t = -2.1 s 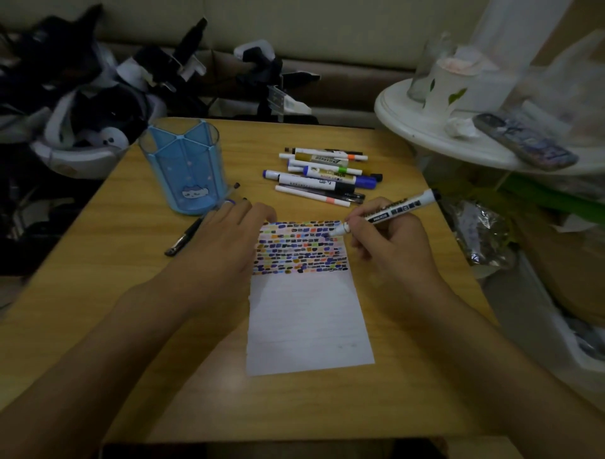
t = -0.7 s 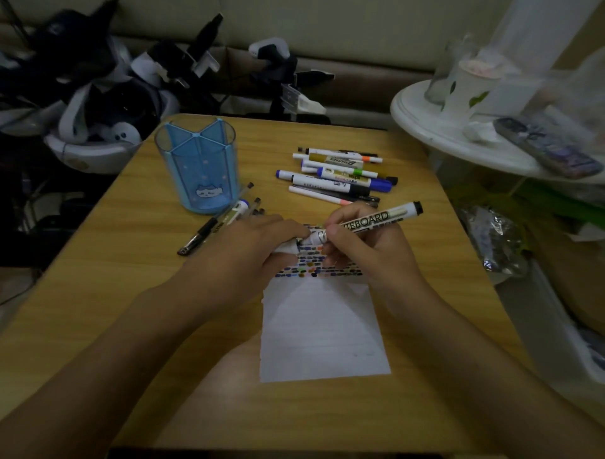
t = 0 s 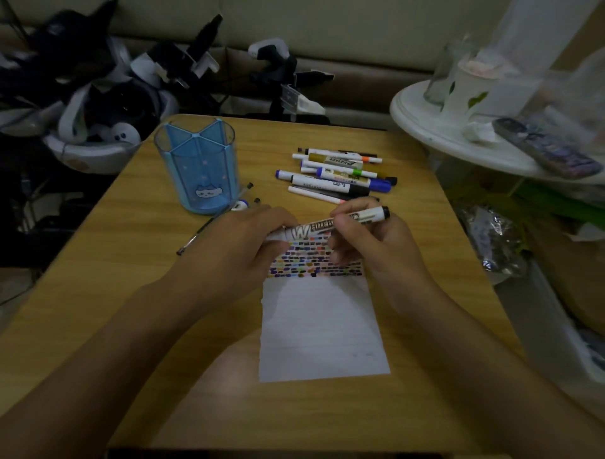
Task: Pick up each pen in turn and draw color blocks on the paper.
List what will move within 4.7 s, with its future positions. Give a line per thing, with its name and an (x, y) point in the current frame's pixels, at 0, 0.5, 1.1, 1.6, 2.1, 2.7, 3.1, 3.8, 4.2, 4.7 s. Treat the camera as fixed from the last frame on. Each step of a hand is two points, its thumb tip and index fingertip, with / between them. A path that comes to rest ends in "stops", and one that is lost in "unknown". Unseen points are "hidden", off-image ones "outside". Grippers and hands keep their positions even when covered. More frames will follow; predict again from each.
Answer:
white whiteboard marker with black end: (329, 225) (315, 233) (311, 235) (300, 234) (246, 203) (235, 206) stops
slim white pen with pink band: (321, 197) (321, 197) (321, 197) (321, 197) (323, 197) (325, 197) (325, 197) (338, 215) (343, 194) (313, 231)
left hand: (286, 244)/(299, 228) (306, 240)/(309, 221) (297, 238)/(291, 238) (291, 243)/(288, 232) (244, 214)/(262, 189) (237, 232)/(250, 220) (241, 237)/(246, 227) (294, 273)/(282, 233) (301, 288)/(293, 233) (282, 200)/(279, 184)
right hand: (336, 219)/(333, 218) (329, 233)/(326, 231) (318, 234)/(317, 238) (311, 231)/(314, 239) (346, 208)/(343, 195) (352, 219)/(348, 198) (361, 218)/(353, 197) (358, 222)/(358, 217) (362, 209)/(358, 209) (333, 236)/(325, 238)

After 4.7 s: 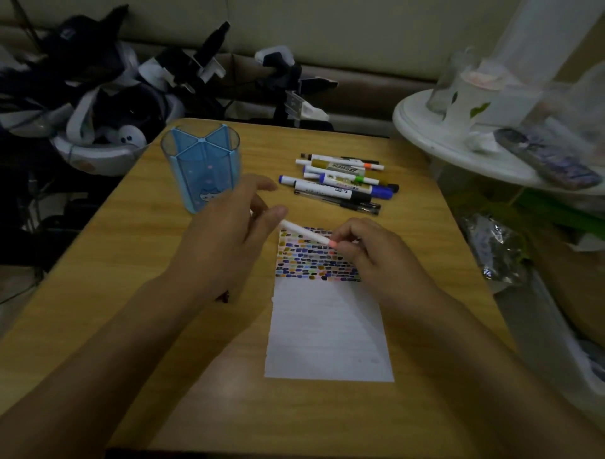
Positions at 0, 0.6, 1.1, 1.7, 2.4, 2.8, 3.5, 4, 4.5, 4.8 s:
slim white pen with pink band: (315, 237) (329, 226) (344, 244) (350, 250) (357, 252) (382, 224) (370, 245) (339, 260) stops
lined paper with color blocks: (326, 299) (326, 299) (326, 299) (326, 299) (326, 299) (326, 299) (343, 300) stops
left hand: (285, 205)/(282, 190) (297, 209)/(296, 182) (303, 244)/(309, 246) (316, 250)/(316, 262) (324, 250)/(326, 264) (295, 299)/(302, 233) (314, 307)/(304, 241) (314, 308)/(301, 246) stops
right hand: (334, 242)/(327, 244) (321, 244)/(320, 245) (328, 229)/(319, 244) (316, 237)/(309, 265) (325, 241)/(318, 269) (370, 208)/(356, 235) (333, 252)/(331, 246) (305, 275)/(305, 270) stops

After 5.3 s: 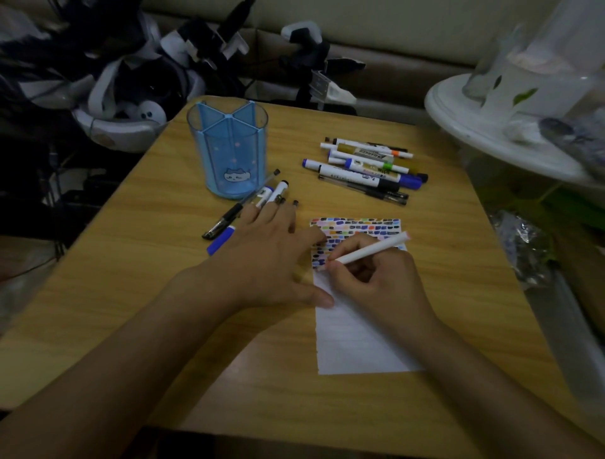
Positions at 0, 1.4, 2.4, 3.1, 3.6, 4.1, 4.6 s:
slim white pen with pink band: (366, 251) (366, 251) (372, 247) (431, 216) (426, 213) (414, 214) (403, 220)
left hand: (338, 296)/(328, 229) (338, 296)/(329, 227) (338, 297)/(328, 229) (309, 223)/(323, 202) (274, 219)/(311, 183) (278, 212)/(304, 199) (322, 226)/(322, 217)
right hand: (329, 265)/(329, 264) (328, 266)/(330, 263) (334, 259)/(335, 256) (402, 212)/(400, 213) (399, 209)/(395, 211) (385, 216)/(383, 213) (385, 216)/(373, 215)

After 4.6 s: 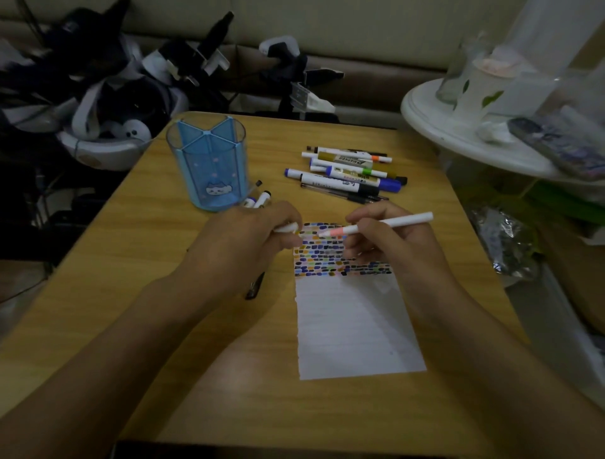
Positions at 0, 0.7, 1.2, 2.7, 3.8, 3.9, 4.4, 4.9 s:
slim white pen with pink band: (378, 224) (364, 230) (333, 227) (310, 238) (257, 234) (263, 223) (269, 215) (269, 215)
slim white pen cap: (285, 228) (298, 238) (288, 226) (281, 245) hidden hidden hidden hidden
thick white marker with black tip: (339, 185) (339, 185) (339, 185) (339, 185) (340, 191) (340, 195) (340, 210) (338, 211)
black marker cap: (369, 190) (369, 190) (369, 190) (369, 190) (370, 190) (371, 191) (369, 199) (368, 206)
thin clear pen with black grip: (343, 195) (343, 195) (343, 195) (343, 195) (349, 201) (348, 202) (346, 208) (347, 210)
left hand: (300, 234)/(301, 226) (315, 241)/(324, 228) (306, 230)/(312, 214) (296, 254)/(308, 228) (266, 235)/(268, 230) (268, 237)/(270, 227) (267, 234)/(265, 228) (309, 268)/(310, 228)
right hand: (360, 222)/(349, 221) (344, 228)/(345, 228) (351, 224)/(344, 221) (325, 232)/(319, 228) (367, 216)/(364, 194) (369, 215)/(364, 196) (365, 217)/(366, 203) (361, 218)/(359, 195)

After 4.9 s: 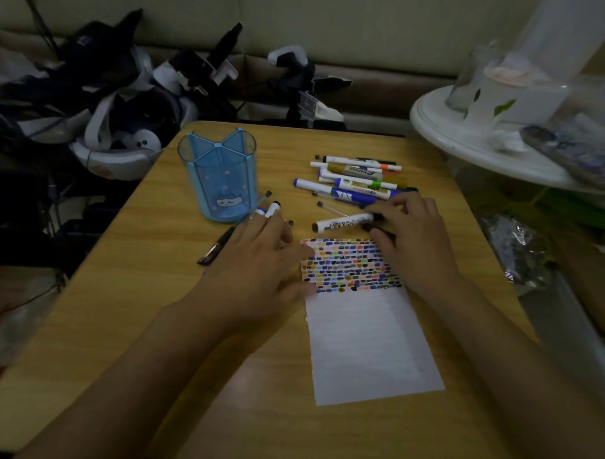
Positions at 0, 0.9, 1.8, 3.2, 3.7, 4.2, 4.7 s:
thick white marker with black tip: (348, 221) (333, 240) (377, 243) (375, 256) (367, 265) (362, 270) (361, 272)
black marker cap: (378, 217) (374, 251) (322, 251) hidden hidden hidden hidden
left hand: (321, 282)/(320, 240) (306, 236)/(311, 225) (337, 257)/(344, 250) (321, 310)/(315, 251) stops
right hand: (372, 229)/(369, 205) (357, 250)/(350, 243) (352, 230)/(348, 244) (351, 245)/(342, 261) (330, 275)/(333, 270) (328, 281)/(330, 279) (325, 282)/(328, 281)

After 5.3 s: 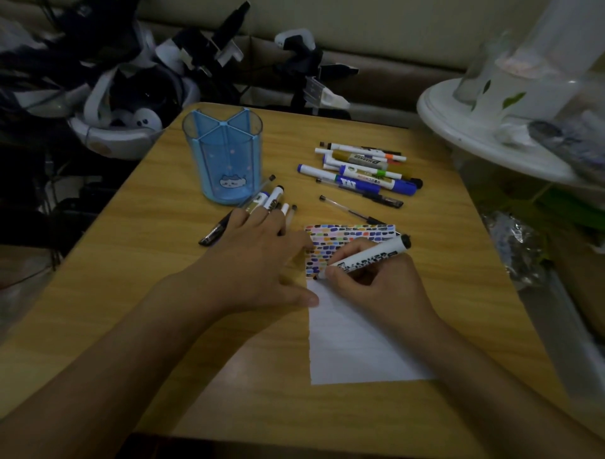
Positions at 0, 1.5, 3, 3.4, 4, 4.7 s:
thick white marker with black tip: (364, 258) (364, 258) (397, 234) (385, 238) (365, 242) (350, 251)
left hand: (327, 296)/(319, 239) (325, 296)/(318, 239) (305, 257)/(326, 226) (310, 261)/(329, 232) (314, 254)/(324, 227) (304, 254)/(306, 251)
right hand: (326, 270)/(330, 268) (327, 269)/(331, 267) (419, 223)/(409, 224) (403, 226)/(396, 228) (380, 235)/(372, 235) (367, 238)/(352, 247)

